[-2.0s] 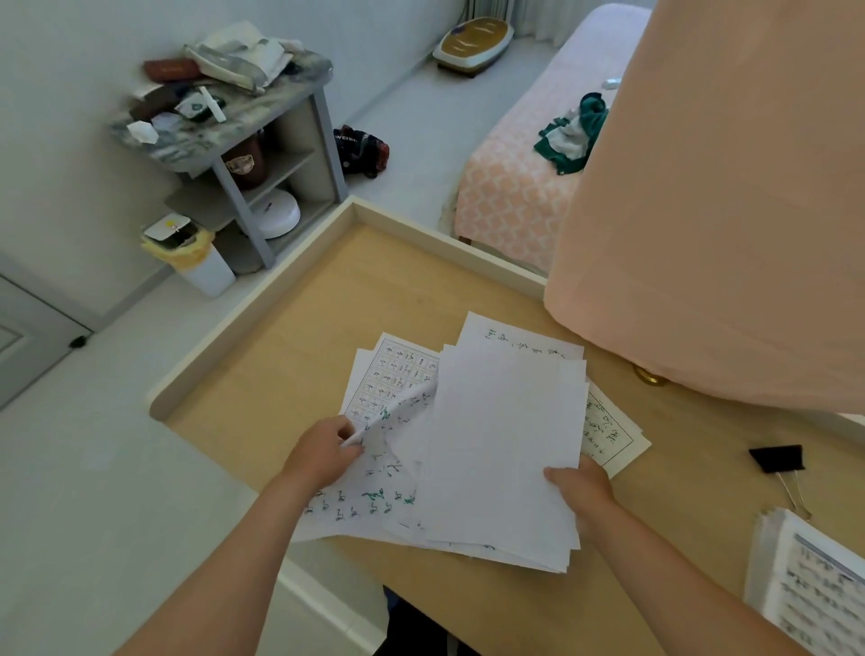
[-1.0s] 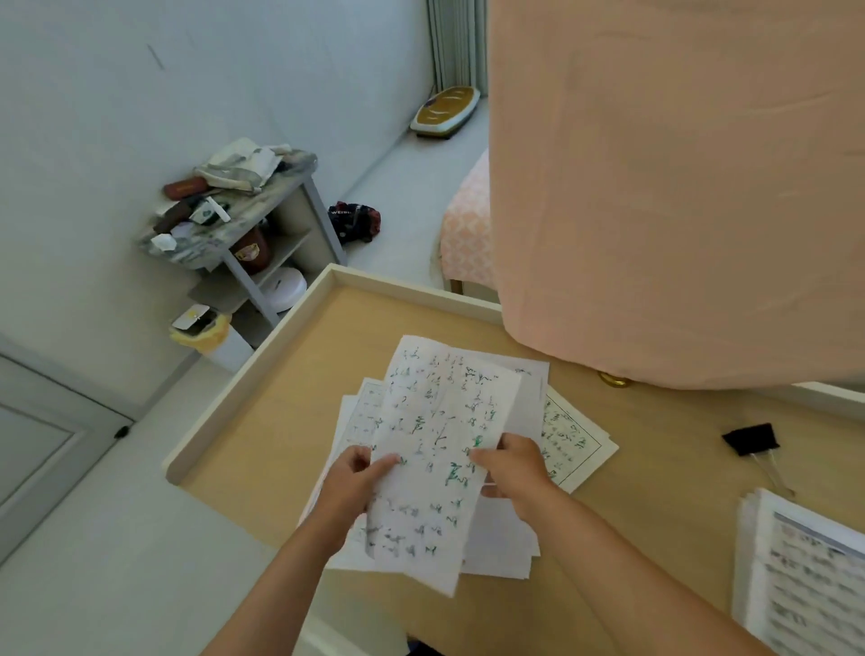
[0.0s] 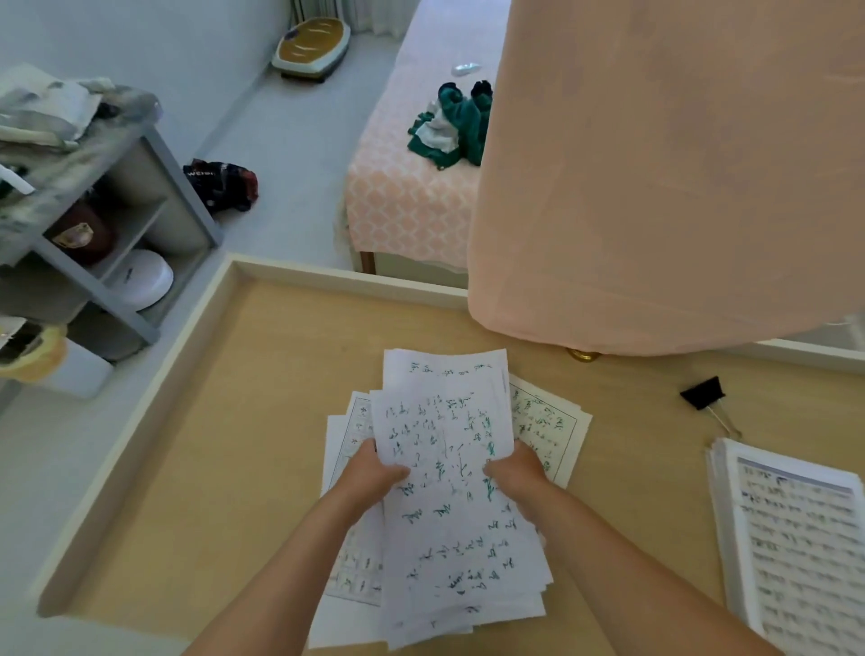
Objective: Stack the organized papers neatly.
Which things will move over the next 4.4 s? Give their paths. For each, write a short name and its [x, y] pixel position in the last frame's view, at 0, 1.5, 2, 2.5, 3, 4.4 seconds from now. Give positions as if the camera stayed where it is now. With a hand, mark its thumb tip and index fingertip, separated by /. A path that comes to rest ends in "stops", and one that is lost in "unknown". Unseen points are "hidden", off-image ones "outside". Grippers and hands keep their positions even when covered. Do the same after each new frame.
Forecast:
bunch of loose handwritten papers: [449, 490] [424, 505] [419, 506] [391, 534] [367, 640] [600, 427]
left hand: [409, 468]/[393, 449] [374, 495]/[329, 468] [371, 496]/[339, 457] [332, 547]/[293, 511] outside [576, 452]/[535, 399]
right hand: [488, 472]/[497, 452] [473, 488]/[480, 447] [472, 485]/[490, 439] [438, 511]/[444, 455] [416, 586]/[391, 538] [647, 450]/[670, 425]

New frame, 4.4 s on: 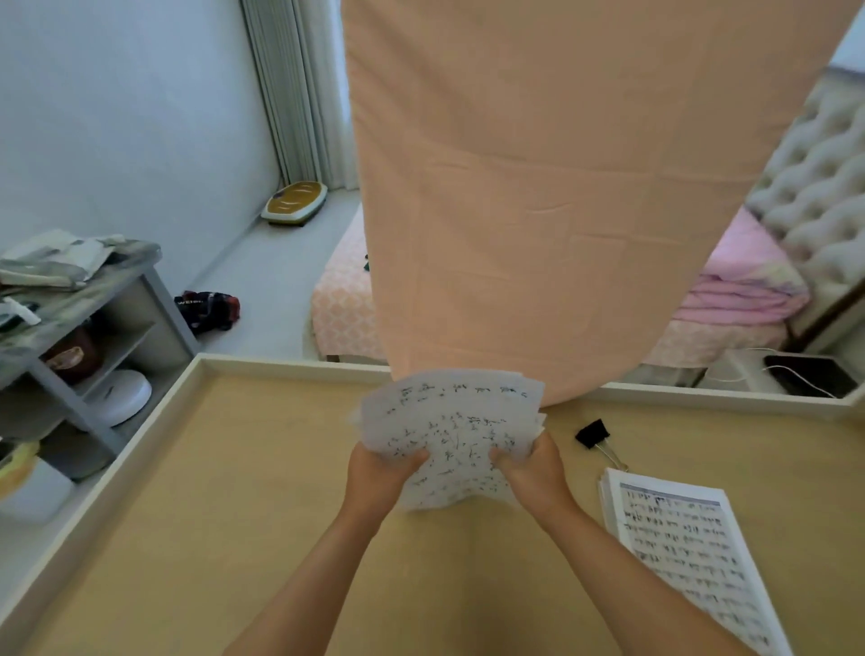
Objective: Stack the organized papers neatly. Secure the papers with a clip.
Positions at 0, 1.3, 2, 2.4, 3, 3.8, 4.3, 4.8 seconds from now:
bunch of loose handwritten papers: [451, 436] [467, 460] [447, 462] [445, 471] [578, 485] [710, 589] hidden hidden
left hand: [430, 453]/[405, 420] [376, 429]/[376, 423] [373, 417]/[379, 421] [363, 418]/[373, 408] [559, 444]/[571, 425] [676, 563]/[634, 532] [600, 455]/[587, 426] [603, 446]/[597, 430]
right hand: [491, 452]/[504, 431] [524, 440]/[531, 425] [525, 479]/[518, 455] [515, 485]/[513, 479] [664, 462]/[692, 437] [767, 589]/[750, 567] [674, 467]/[664, 459] [629, 449]/[622, 448]

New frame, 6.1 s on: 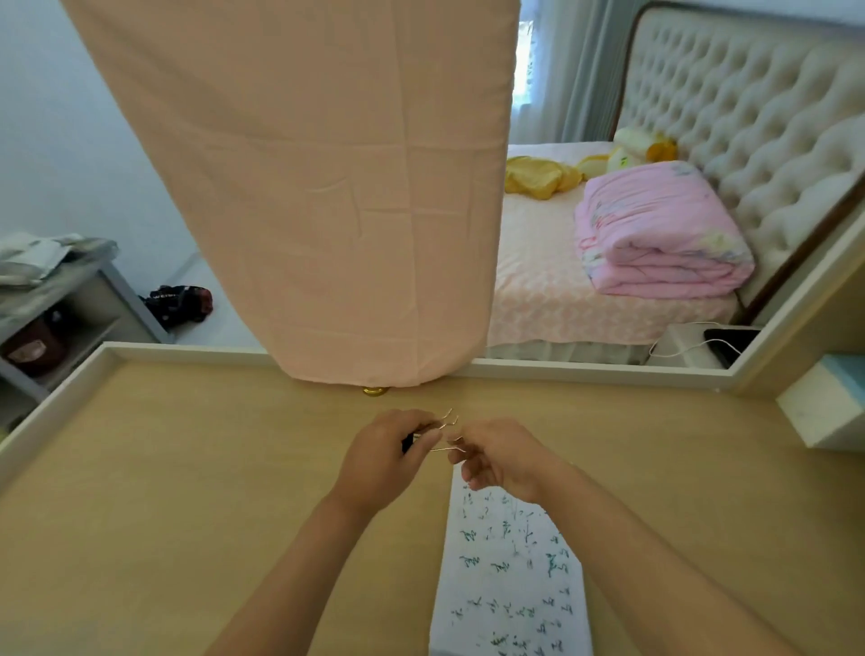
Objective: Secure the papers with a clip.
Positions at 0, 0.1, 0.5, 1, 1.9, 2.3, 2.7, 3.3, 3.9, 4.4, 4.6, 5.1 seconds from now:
thick stack of written papers: [511, 571] [511, 571] [511, 571] [511, 571] [514, 562] [495, 565] [462, 560] [471, 534] [498, 449] stops
black binder clip: [412, 440] [399, 429] [364, 416] [336, 420] [399, 453] [389, 452] stops
left hand: [438, 429]/[443, 427] [417, 414]/[422, 414] [309, 399]/[324, 384] [328, 415]/[356, 399] [401, 465]/[397, 435] [455, 504]/[433, 476] [428, 511]/[409, 482] [433, 480]/[418, 458] [462, 441]/[447, 412] [439, 387]/[448, 380] [433, 388]/[437, 371] [435, 387]/[430, 365]
right hand: [448, 438]/[440, 447] [439, 433]/[422, 435] [397, 420]/[383, 420] [363, 432]/[349, 429] [549, 497]/[570, 477] [540, 515]/[537, 507] [500, 502]/[519, 491] [506, 492]/[511, 465] [536, 456]/[557, 419] [559, 463]/[562, 419] stops

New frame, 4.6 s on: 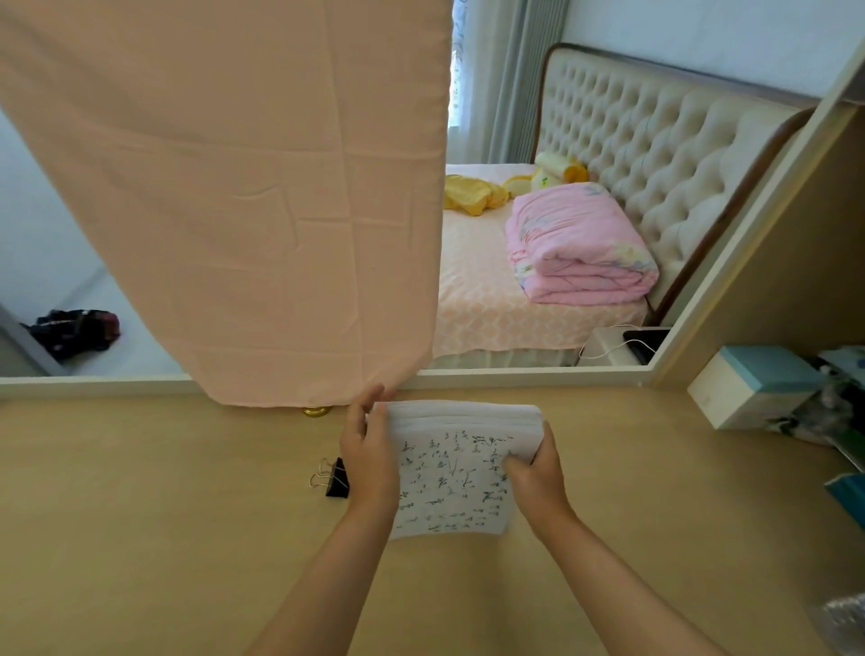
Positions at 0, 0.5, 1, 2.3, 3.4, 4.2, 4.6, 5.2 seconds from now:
thick stack of written papers: [453, 465] [455, 465] [454, 465] [459, 455] [459, 443] [457, 440] [458, 438] [471, 442]
left hand: [384, 401]/[388, 383] [387, 400]/[380, 377] [404, 417]/[392, 398] [356, 445]/[377, 446] [386, 403]/[380, 402] [373, 401]/[378, 391] [372, 401]/[377, 398] [416, 391]/[414, 374]
right hand: [508, 466]/[511, 424] [510, 464]/[511, 423] [510, 465]/[510, 428] [518, 423]/[509, 390] [527, 457]/[530, 426] [524, 457]/[526, 427] [524, 452]/[523, 430] [524, 452]/[520, 435]

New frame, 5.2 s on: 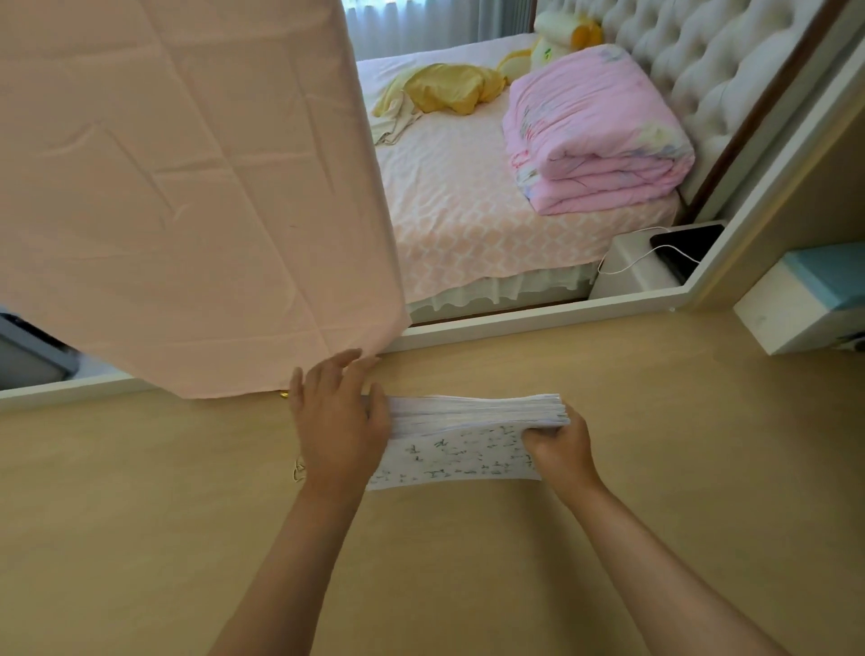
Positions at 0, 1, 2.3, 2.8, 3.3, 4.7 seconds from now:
thick stack of written papers: [457, 440] [419, 434] [423, 447] [423, 460] [438, 542] [415, 452]
left hand: [378, 386]/[375, 362] [504, 435]/[532, 371] [438, 411]/[448, 388] [387, 411]/[391, 354] [394, 518]/[387, 504] [306, 391]/[322, 372]
right hand: [530, 434]/[522, 416] [526, 431]/[519, 412] [511, 409]/[500, 394] [540, 365]/[572, 335] [476, 514]/[485, 491] [480, 448]/[476, 401]

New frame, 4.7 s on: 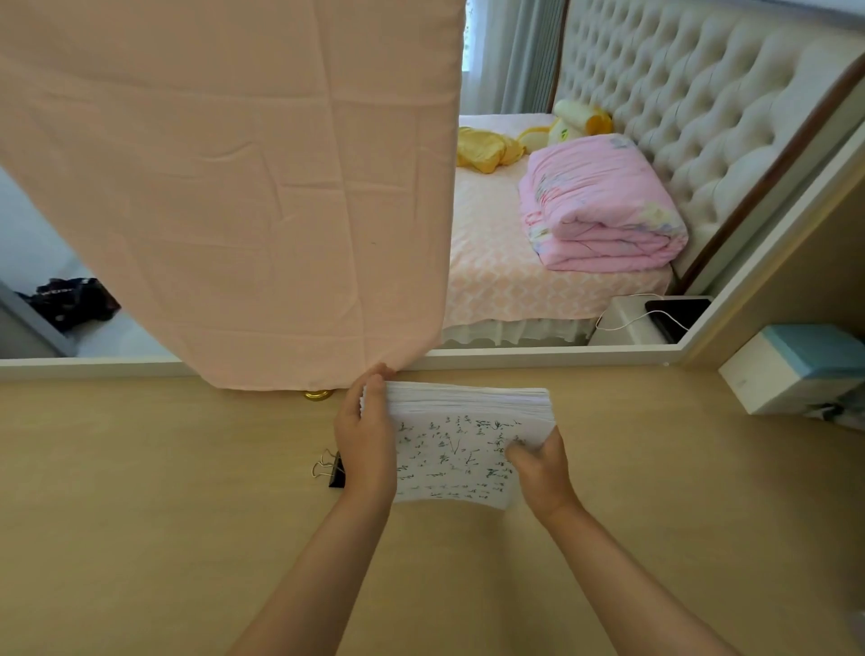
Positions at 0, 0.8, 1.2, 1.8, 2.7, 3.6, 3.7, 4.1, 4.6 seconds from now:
thick stack of written papers: [456, 444] [456, 440] [454, 439] [449, 434] [454, 441] [462, 449] [474, 451] [462, 446] [472, 482]
left hand: [375, 376]/[388, 364] [372, 378]/[380, 357] [373, 371]/[393, 359] [335, 377]/[386, 371] [416, 449]/[406, 413] [386, 456]/[409, 428] [364, 463]/[378, 442] [392, 435]/[382, 410] [401, 486]/[408, 483]
right hand: [508, 449]/[506, 410] [510, 444]/[510, 405] [510, 445]/[505, 412] [510, 441]/[513, 408] [505, 436]/[508, 423] [502, 411]/[499, 390] [518, 410]/[514, 383] [525, 426]/[525, 407] [526, 471]/[528, 465]

